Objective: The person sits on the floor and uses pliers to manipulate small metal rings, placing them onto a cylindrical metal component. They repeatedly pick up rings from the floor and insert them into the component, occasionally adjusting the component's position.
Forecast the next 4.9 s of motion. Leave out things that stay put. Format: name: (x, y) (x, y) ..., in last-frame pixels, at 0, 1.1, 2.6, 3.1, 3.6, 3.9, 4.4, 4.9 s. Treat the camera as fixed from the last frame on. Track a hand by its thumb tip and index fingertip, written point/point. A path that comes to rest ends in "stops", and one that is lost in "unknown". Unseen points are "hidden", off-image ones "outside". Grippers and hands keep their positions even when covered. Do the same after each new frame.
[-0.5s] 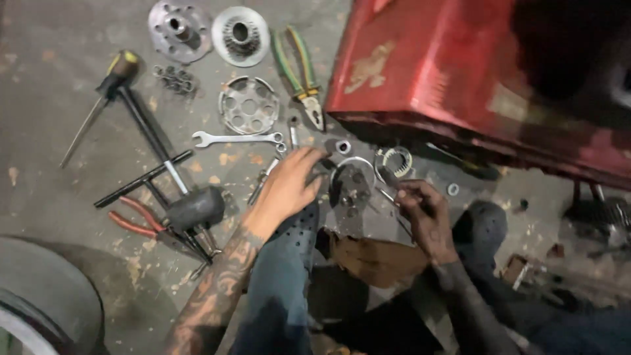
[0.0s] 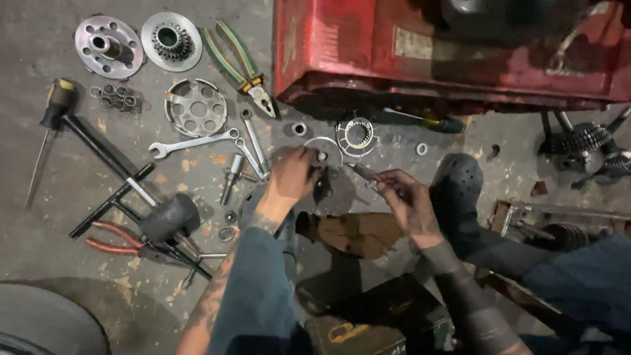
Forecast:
small red brush with dark bristles: (368, 175) (314, 236) outside outside hidden hidden hidden hidden
small metal ring nut: (321, 156) (294, 263) hidden hidden hidden hidden hidden hidden
left hand: (316, 177)/(314, 155) (288, 274)/(294, 224) unknown
right hand: (381, 189)/(376, 182) (337, 254)/(330, 237) outside outside outside outside outside unknown

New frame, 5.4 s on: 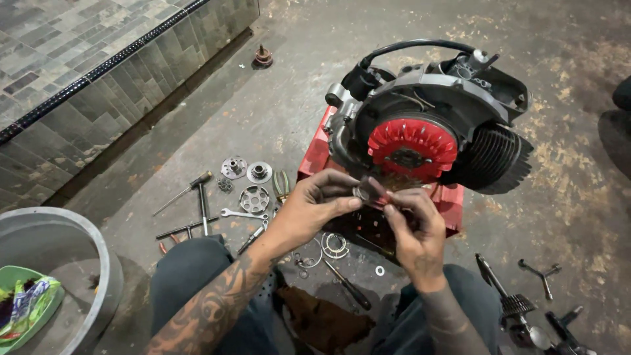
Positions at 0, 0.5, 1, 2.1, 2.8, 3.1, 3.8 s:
small red brush with dark bristles: (379, 192) (390, 190) (394, 224) (339, 255) (423, 214) (440, 207) (396, 212)
small metal ring nut: (359, 193) (357, 194) (349, 188) hidden hidden hidden (381, 209)
left hand: (358, 205)/(357, 182) (363, 207)/(355, 185) (349, 200)/(348, 184) (343, 208)/(344, 196) (345, 201)/(342, 188) (356, 204)/(353, 189) (376, 220)/(384, 199)
right hand: (385, 209)/(386, 203) (396, 206)/(396, 198) (398, 243)/(397, 231) (358, 267)/(343, 259) (426, 223)/(421, 211) (446, 218)/(446, 202) (404, 234)/(407, 225)

